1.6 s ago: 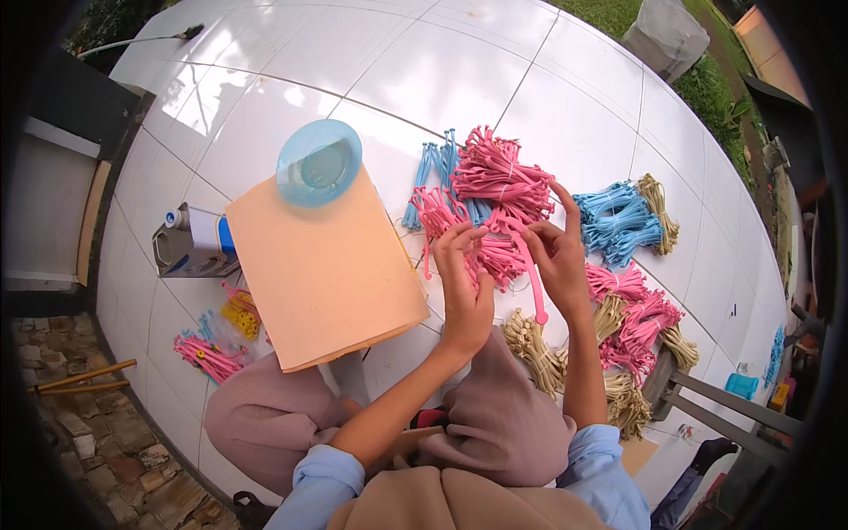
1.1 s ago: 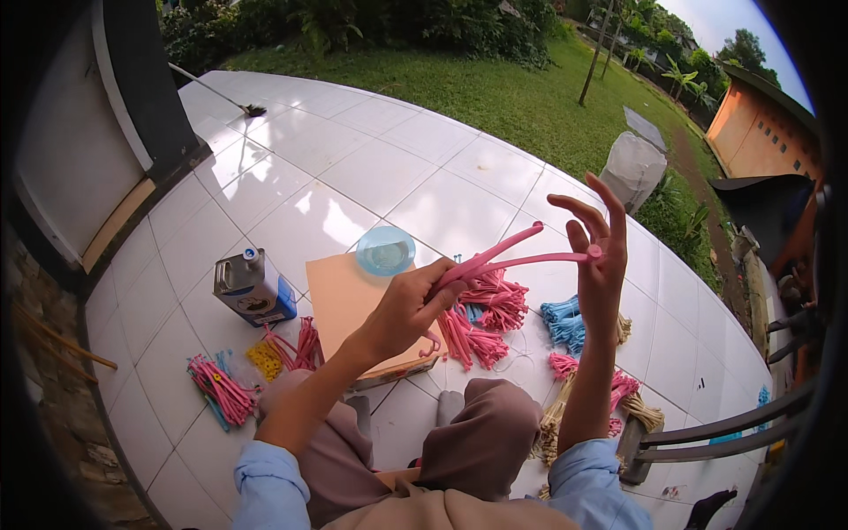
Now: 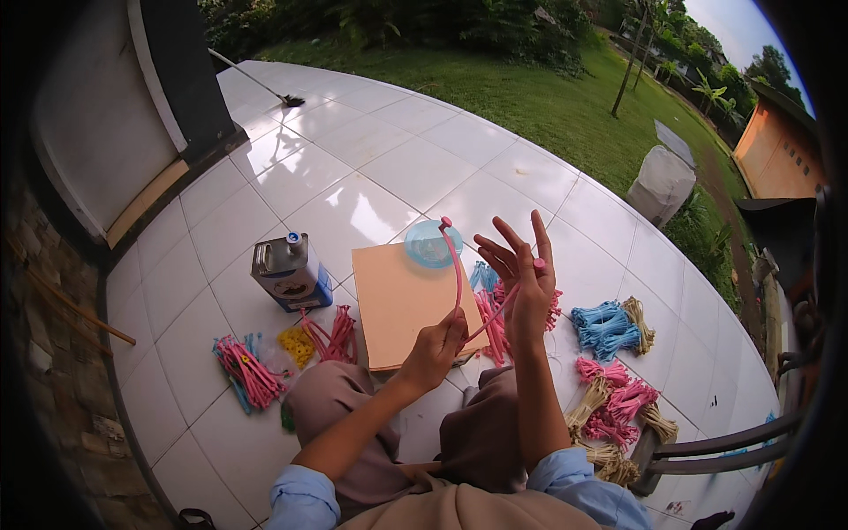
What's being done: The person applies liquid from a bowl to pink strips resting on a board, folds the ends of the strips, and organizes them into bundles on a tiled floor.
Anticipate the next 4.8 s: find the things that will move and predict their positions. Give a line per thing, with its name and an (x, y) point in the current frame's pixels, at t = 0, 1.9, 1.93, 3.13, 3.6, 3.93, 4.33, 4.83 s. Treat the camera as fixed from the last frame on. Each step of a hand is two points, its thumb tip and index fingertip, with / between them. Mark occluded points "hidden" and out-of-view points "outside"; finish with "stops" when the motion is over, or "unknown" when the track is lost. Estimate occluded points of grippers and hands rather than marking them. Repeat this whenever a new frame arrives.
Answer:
pink rubber sandal strap pair: (466, 318) (453, 300) (456, 298) (537, 297) (522, 325) (507, 355) (537, 331) (497, 292)
peach rectangular board: (413, 302) (413, 302) (413, 302) (443, 296) (428, 312) (420, 313) stops
left hand: (455, 312)/(459, 335) (404, 252)/(406, 245) (399, 249)/(400, 242) (427, 353)/(438, 330) (410, 355)/(405, 339) (388, 345)/(382, 321) (387, 302)/(376, 288) (461, 303)/(458, 297)
right hand: (532, 242)/(538, 213) (453, 306)/(472, 260) (460, 302)/(478, 257) (537, 283)/(552, 246) (522, 314)/(537, 276) (509, 344)/(530, 311) (549, 309)/(571, 281) (504, 272)/(500, 258)

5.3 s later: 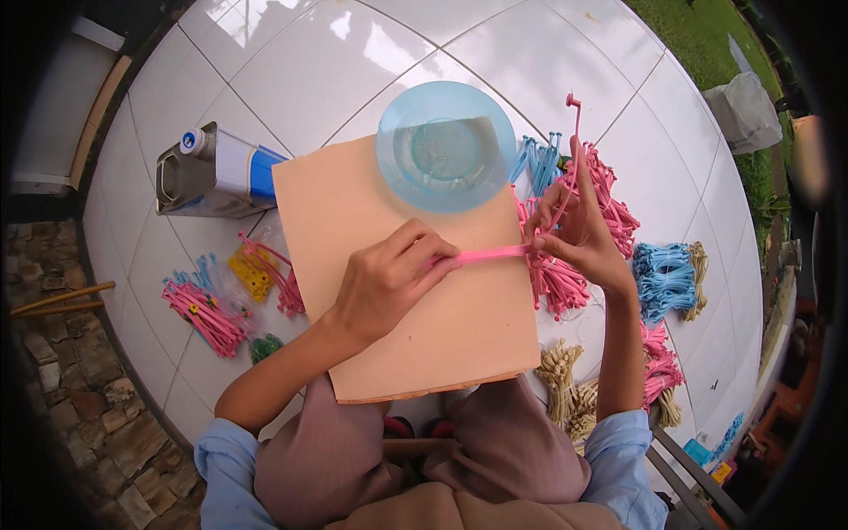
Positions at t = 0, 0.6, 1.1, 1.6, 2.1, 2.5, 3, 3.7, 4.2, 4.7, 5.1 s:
pink rubber sandal strap pair: (527, 248) (525, 236) (525, 237) (526, 238) (522, 236) (521, 238) (523, 238) (516, 240) (524, 240) (523, 220) (515, 217)
right hand: (534, 241)/(572, 140) (524, 222)/(567, 132) (523, 223)/(564, 133) (524, 224)/(563, 130) (521, 219)/(562, 133) (527, 228)/(504, 219) (527, 234)/(496, 243) (461, 210)/(464, 161) (519, 202)/(498, 175) (530, 239)/(494, 240) (530, 239)/(495, 235)

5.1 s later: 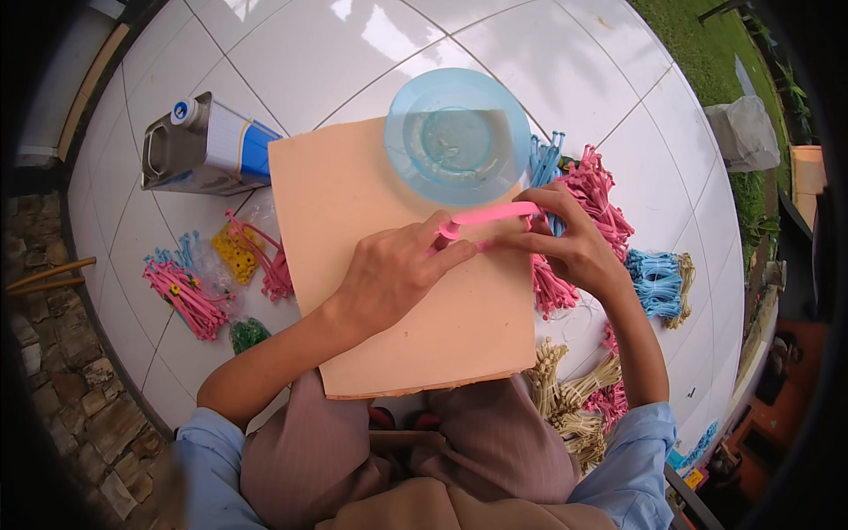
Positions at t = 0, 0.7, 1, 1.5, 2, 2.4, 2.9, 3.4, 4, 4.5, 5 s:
pink rubber sandal strap pair: (521, 217) (628, 334) (689, 515) (545, 470) outside outside outside outside (770, 321) (618, 331) (589, 265)
left hand: (442, 263)/(467, 246) (497, 323)/(489, 311) (530, 469)/(590, 520) (361, 513)/(305, 517) outside outside unknown
right hand: (533, 240)/(500, 234) (622, 317)/(674, 292) unknown

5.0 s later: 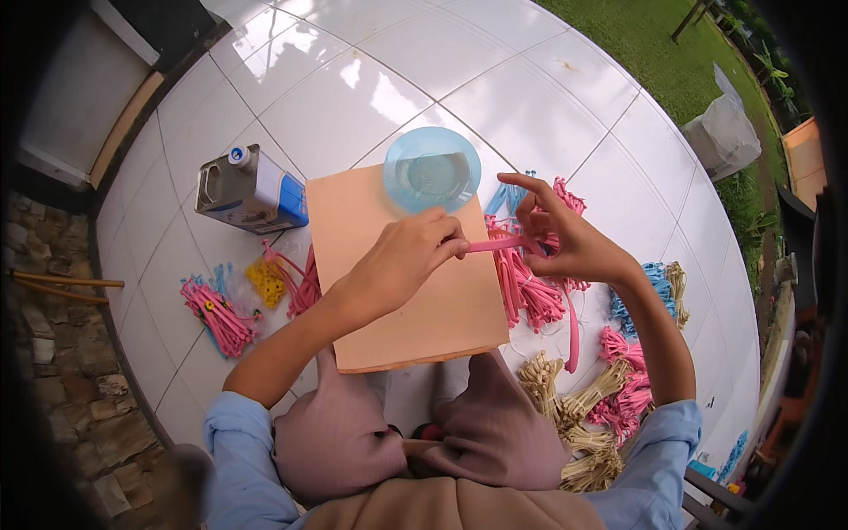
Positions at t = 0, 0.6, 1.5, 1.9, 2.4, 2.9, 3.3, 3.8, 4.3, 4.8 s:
pink rubber sandal strap pair: (527, 242) (483, 229) (484, 234) (480, 234) (481, 233) (486, 234) (544, 277) (203, 303) (299, 270) (271, 284)
left hand: (468, 250)/(452, 244) (422, 248)/(425, 237) (418, 258)/(441, 242) (417, 258)/(440, 241) (416, 257)/(444, 239) (421, 257)/(442, 241) (471, 284)/(484, 271) (212, 413)/(219, 197) (312, 289)/(296, 264) (255, 272)/(257, 254)
right hand: (529, 268)/(501, 187) (492, 247)/(493, 188) (488, 263)/(509, 217) (497, 256)/(475, 239) (495, 257)/(462, 236) (493, 251)/(495, 212) (563, 285)/(573, 239) unknown

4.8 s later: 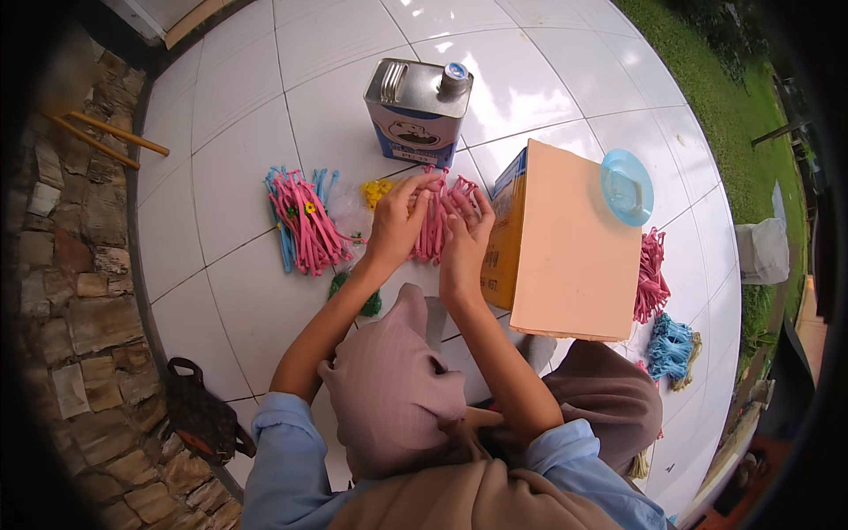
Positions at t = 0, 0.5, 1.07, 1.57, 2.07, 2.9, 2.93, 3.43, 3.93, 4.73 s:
pink rubber sandal strap pair: hidden hidden (592, 280) (688, 282) (730, 298) (704, 270) (700, 266) (659, 338) (729, 344) (625, 282)
left hand: (429, 192)/(438, 175) (695, 309)/(698, 294) (582, 299)/(582, 271) (655, 304)/(655, 269) (719, 288)/(736, 284) (675, 310)/(665, 294) (670, 307)/(663, 295) (648, 312)/(645, 309) (687, 296)/(682, 280) (563, 244)/(569, 241)
right hand: (458, 213)/(481, 188) (726, 304)/(734, 289) (591, 289)/(606, 276) (684, 306)/(702, 302) (734, 313)/(751, 299) (754, 296)/(767, 246) (753, 293)/(761, 240) (712, 325)/(693, 316) (750, 330)/(752, 312) (628, 278)/(637, 265)

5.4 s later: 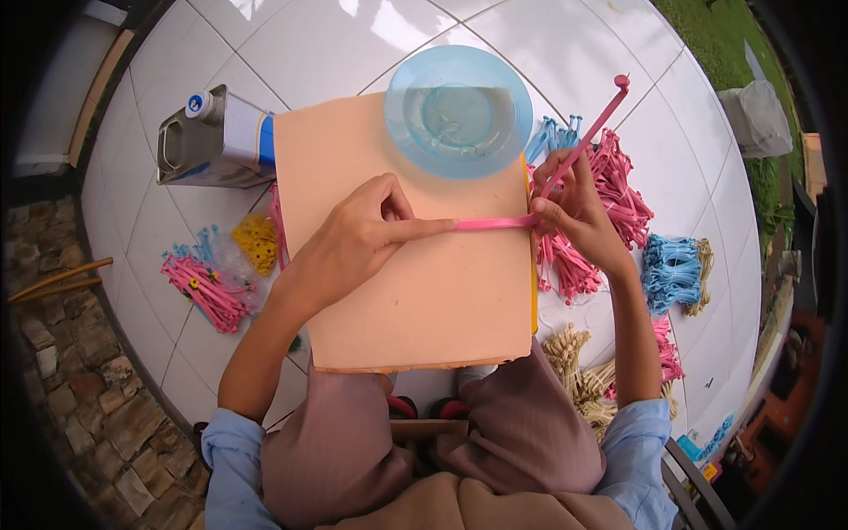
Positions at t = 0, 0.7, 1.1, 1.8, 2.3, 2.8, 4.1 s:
pink rubber sandal strap pair: (530, 220) (533, 217) (530, 218) (528, 216) (524, 221) (506, 223) (532, 220)
right hand: (533, 202)/(542, 163) (533, 195)/(542, 162) (527, 196)/(539, 164) (526, 189)/(560, 132) (535, 192)/(516, 143) (520, 184)/(470, 134) (535, 207)/(562, 169)

